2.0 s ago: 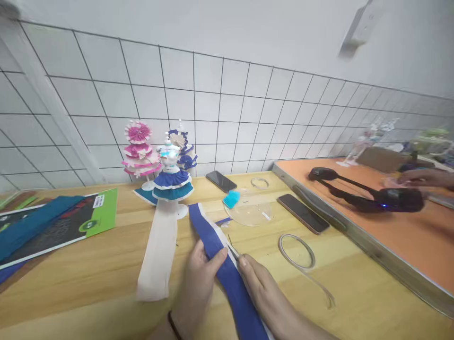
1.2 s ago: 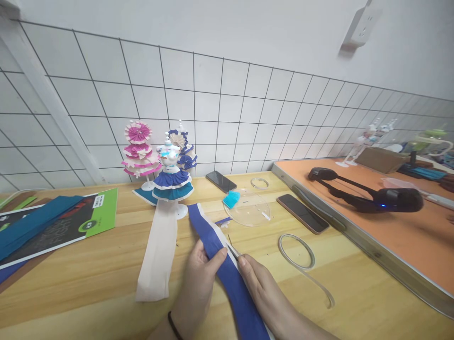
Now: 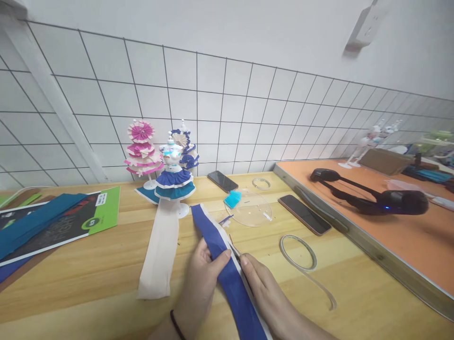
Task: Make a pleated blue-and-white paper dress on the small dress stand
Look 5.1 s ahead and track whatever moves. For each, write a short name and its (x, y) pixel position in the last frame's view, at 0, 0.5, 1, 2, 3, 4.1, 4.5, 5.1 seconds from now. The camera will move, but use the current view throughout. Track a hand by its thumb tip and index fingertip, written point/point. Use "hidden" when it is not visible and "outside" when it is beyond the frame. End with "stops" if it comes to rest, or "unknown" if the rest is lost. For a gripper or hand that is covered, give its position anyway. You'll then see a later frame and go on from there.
left hand: (234, 249)/(227, 238) (233, 249)/(228, 237) (234, 250)/(228, 239) (234, 249)/(226, 235) (229, 244)/(221, 229) (236, 249)/(227, 237) stops

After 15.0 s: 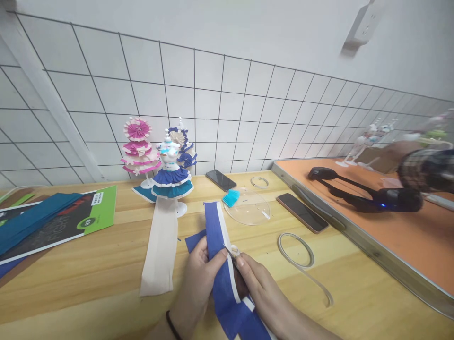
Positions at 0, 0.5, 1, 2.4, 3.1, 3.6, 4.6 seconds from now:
left hand: (229, 248)/(227, 238) (227, 247)/(225, 239) (225, 245)/(220, 235) (231, 248)/(224, 239) (229, 250)/(225, 243) (222, 243)/(218, 235) (228, 250)/(222, 242)

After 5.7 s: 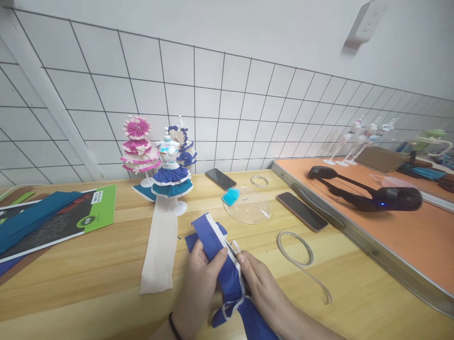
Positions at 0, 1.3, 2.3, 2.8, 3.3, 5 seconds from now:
blue paper strip with white edge: (228, 274) (229, 275) (227, 275) (231, 280) (230, 280) (232, 284)
left hand: (228, 246)/(222, 238) (227, 246)/(222, 237) (224, 244)/(219, 235) (227, 248)/(224, 240) (228, 246)/(224, 237) (229, 246)/(229, 245)

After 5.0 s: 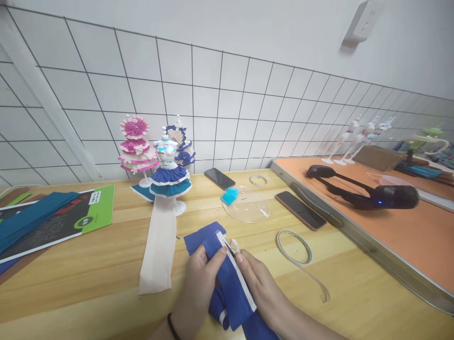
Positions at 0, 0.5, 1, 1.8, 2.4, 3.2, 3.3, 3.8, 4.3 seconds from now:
right hand: (237, 252)/(233, 273) (238, 252)/(233, 272) (238, 252)/(231, 270) (238, 252)/(228, 268) (237, 250)/(231, 269) (236, 252)/(226, 266) (237, 252)/(227, 266) (235, 251)/(222, 261) (235, 252)/(225, 266)

